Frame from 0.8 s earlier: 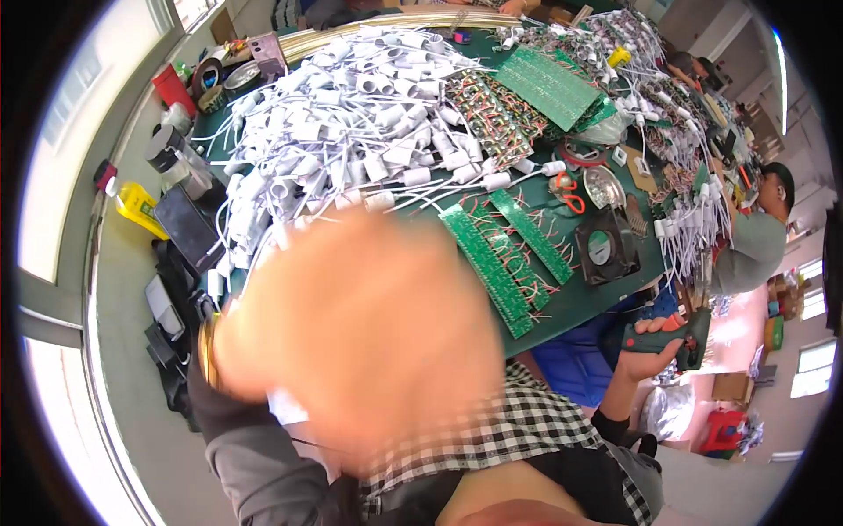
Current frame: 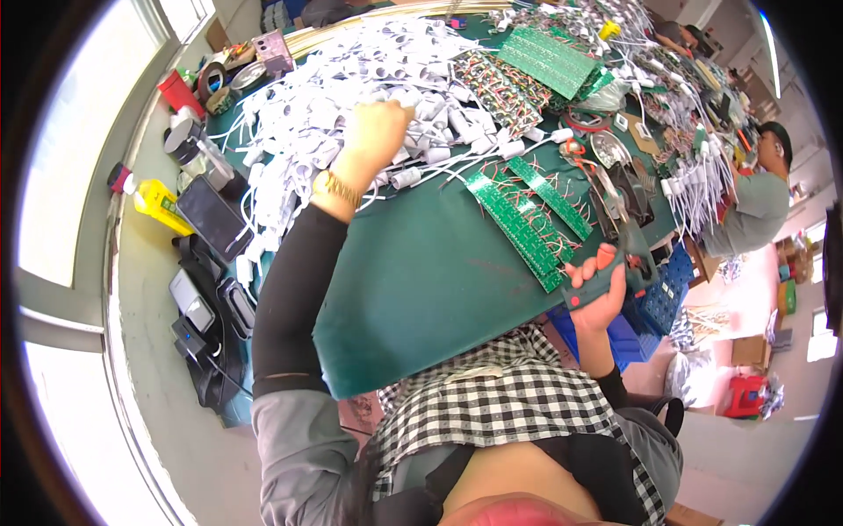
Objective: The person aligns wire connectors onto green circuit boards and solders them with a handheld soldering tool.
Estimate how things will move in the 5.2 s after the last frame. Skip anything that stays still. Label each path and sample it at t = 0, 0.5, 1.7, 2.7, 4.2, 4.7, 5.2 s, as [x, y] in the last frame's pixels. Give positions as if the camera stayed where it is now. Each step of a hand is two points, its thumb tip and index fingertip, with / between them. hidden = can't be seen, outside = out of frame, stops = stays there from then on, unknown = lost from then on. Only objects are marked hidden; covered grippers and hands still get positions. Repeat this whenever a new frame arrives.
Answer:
dark green soldering gun with orange trigger: [630, 250] [582, 219] [609, 267] [589, 255] [570, 252] [577, 242] [573, 217]
white cylindrical connector with cable: [406, 105] [434, 234] [446, 240] hidden hidden hidden [406, 256]
long green circuit board strip with wires: [515, 230] [515, 230] [492, 268] [473, 255] [469, 274] stops
left hand: [394, 123]/[403, 116] [398, 266]/[411, 259] [479, 299]/[515, 283] [452, 259]/[484, 233] [424, 254]/[426, 242] [419, 261]/[421, 249] [411, 254]/[409, 246]
right hand: [624, 267]/[603, 246] [574, 233]/[551, 221] [605, 293]/[582, 272] [588, 284]/[563, 262] [563, 288]/[545, 265] [574, 276]/[553, 254] [572, 256]/[551, 234]

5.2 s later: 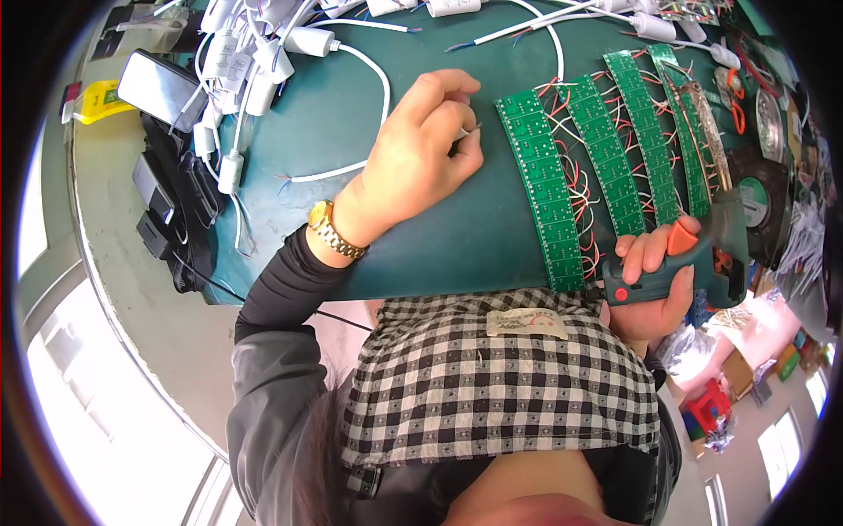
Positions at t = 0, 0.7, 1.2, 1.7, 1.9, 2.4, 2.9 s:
dark green soldering gun with orange trigger: [724, 221] [710, 177] [658, 200] [632, 212] [629, 211] [626, 224] [643, 217]
white cylindrical connector with cable: [461, 131] [469, 122] [472, 122] stops
left hand: [470, 131]/[470, 122] [478, 115]/[473, 112] [485, 112]/[479, 110] stops
right hand: [693, 269]/[686, 213] [679, 245]/[667, 181] [618, 270]/[625, 213] [599, 274]/[599, 269] [595, 277]/[595, 268] [596, 275]/[605, 258] [599, 272]/[602, 262]

